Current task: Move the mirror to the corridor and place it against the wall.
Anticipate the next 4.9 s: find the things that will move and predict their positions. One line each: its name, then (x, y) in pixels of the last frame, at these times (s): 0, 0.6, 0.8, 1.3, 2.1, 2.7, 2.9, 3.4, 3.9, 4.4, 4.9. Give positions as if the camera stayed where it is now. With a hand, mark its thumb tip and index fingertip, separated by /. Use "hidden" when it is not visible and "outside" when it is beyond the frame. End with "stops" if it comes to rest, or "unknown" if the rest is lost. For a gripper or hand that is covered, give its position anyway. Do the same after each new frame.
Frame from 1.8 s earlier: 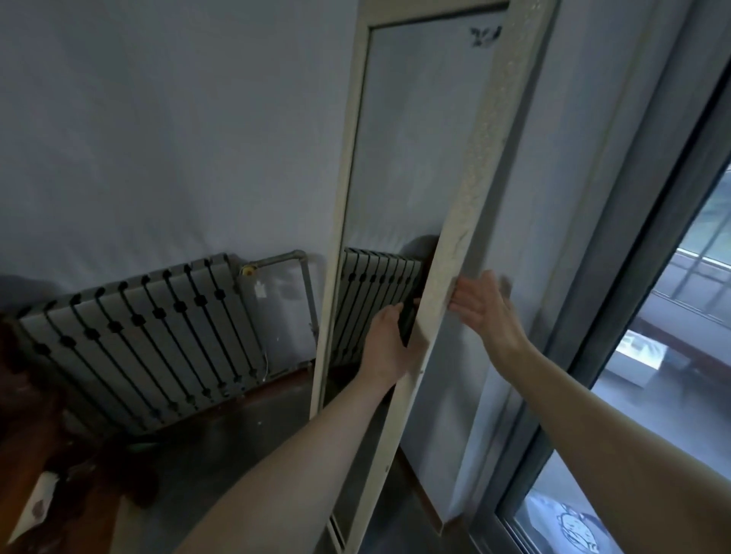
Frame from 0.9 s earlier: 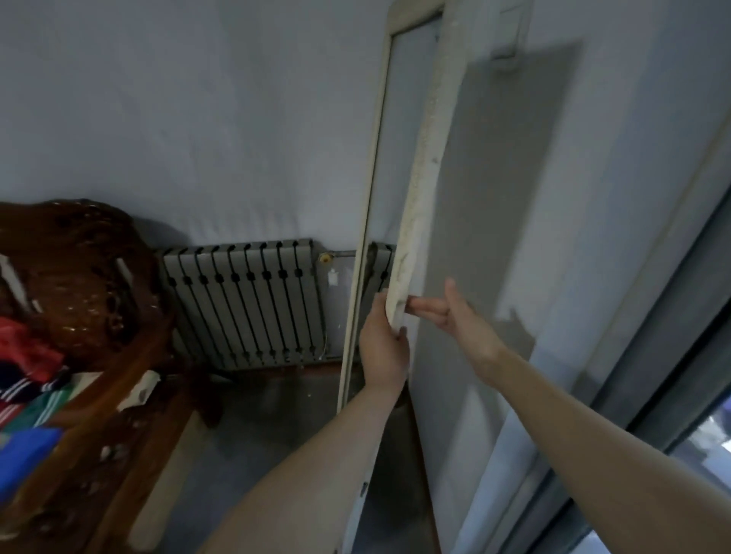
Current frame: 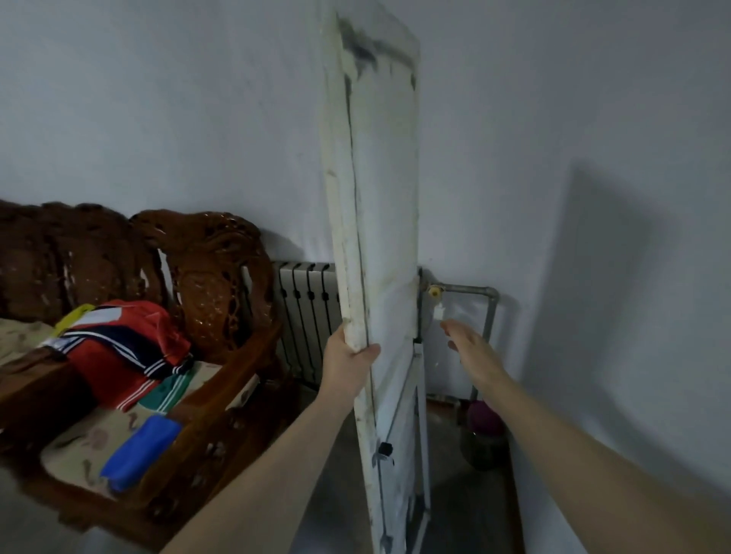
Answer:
tall cream-framed mirror: (383, 303) (345, 280) (338, 279) (323, 274) (306, 292) (257, 320) (241, 335) (97, 387) outside outside outside
left hand: (378, 345)/(372, 322) (322, 322)/(318, 302) (314, 323)/(312, 302) (285, 334)/(287, 317) (274, 357)/(255, 348) (226, 411)/(201, 406) (202, 437)/(166, 441) outside outside unknown
right hand: (448, 316)/(445, 317) (405, 298)/(401, 301) (395, 282)/(398, 302) (374, 270)/(389, 262) (361, 279)/(368, 278) (320, 297)/(333, 286) (300, 307)/(315, 297) (188, 347)/(210, 328) outside outside outside

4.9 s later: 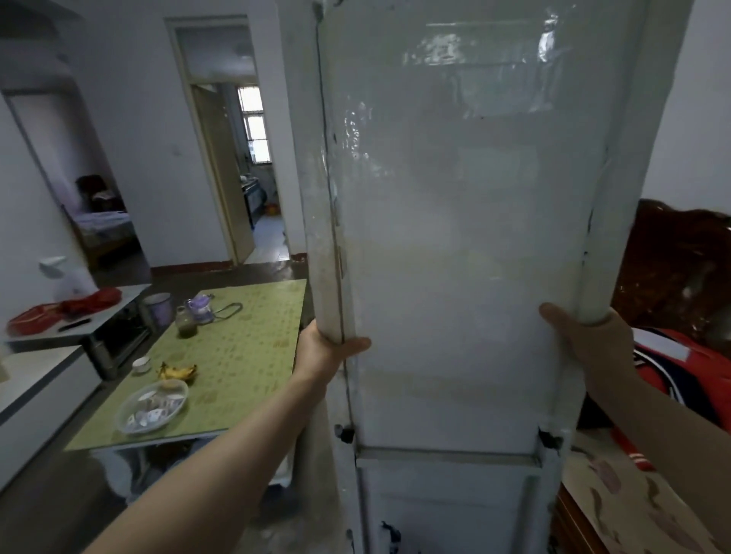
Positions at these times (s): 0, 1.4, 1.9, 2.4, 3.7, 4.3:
tall cream-framed mirror: (457, 291) (381, 195) (374, 185) (368, 179) (359, 168) (345, 168)
left hand: (371, 344)/(351, 325) (351, 216)/(345, 211) (349, 201)/(343, 199) (345, 193)/(339, 191) (345, 179)/(341, 178) (335, 178)/(329, 178)
right hand: (542, 304)/(559, 308) (399, 190)/(419, 196) (391, 183)/(403, 187) (383, 179)/(390, 181) (371, 168)/(375, 168) (357, 168)/(360, 167)

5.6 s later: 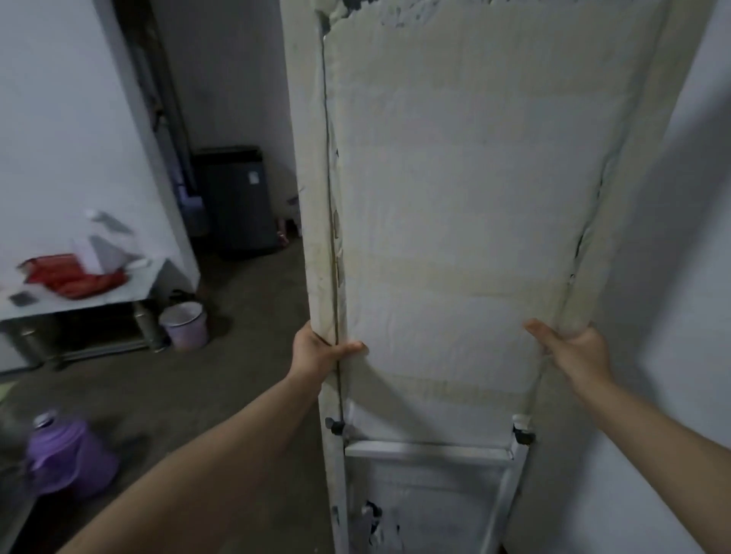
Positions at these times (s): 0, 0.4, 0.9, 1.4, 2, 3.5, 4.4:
tall cream-framed mirror: (450, 295) (419, 294) (393, 307) (382, 313) (397, 329) (456, 368) (618, 404)
left hand: (364, 345)/(339, 327) (361, 364)/(329, 357) (349, 392)/(313, 388) (344, 406)/(313, 400) (370, 434)/(335, 435) (470, 502)/(449, 507) (590, 529)/(576, 485)
right hand: (526, 321)/(538, 323) (485, 292)/(487, 284) (452, 298)/(479, 300) (438, 293)/(457, 302) (457, 297)/(446, 287) (489, 338)/(477, 297) outside/(634, 339)

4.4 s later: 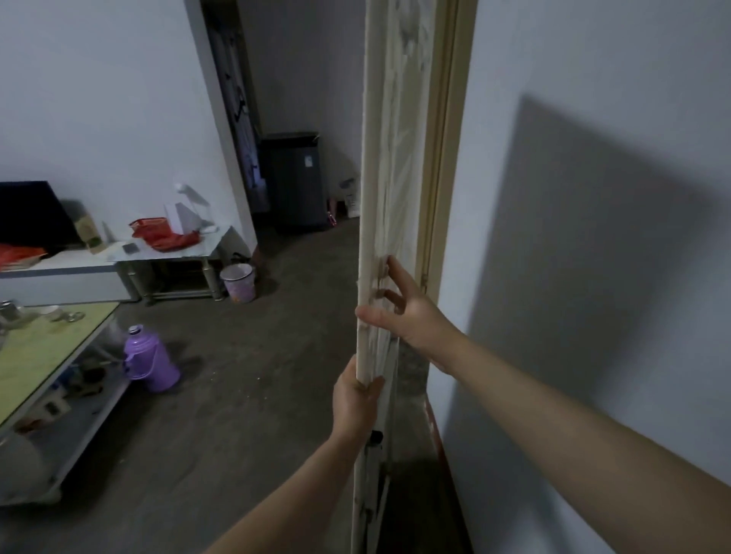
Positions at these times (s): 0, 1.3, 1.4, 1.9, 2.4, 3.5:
tall cream-framed mirror: (383, 291) (500, 293) (503, 295) (519, 298) (518, 299) (533, 309)
left hand: (381, 377)/(379, 351) (521, 410)/(507, 354) (526, 410)/(502, 350) (542, 413)/(520, 353) (539, 410)/(512, 348) (518, 406)/(506, 363)
right hand: (351, 306)/(385, 250) (534, 309)/(537, 303) (540, 311)/(544, 310) (568, 315)/(575, 303) (569, 312)/(575, 302) (574, 322)/(577, 310)

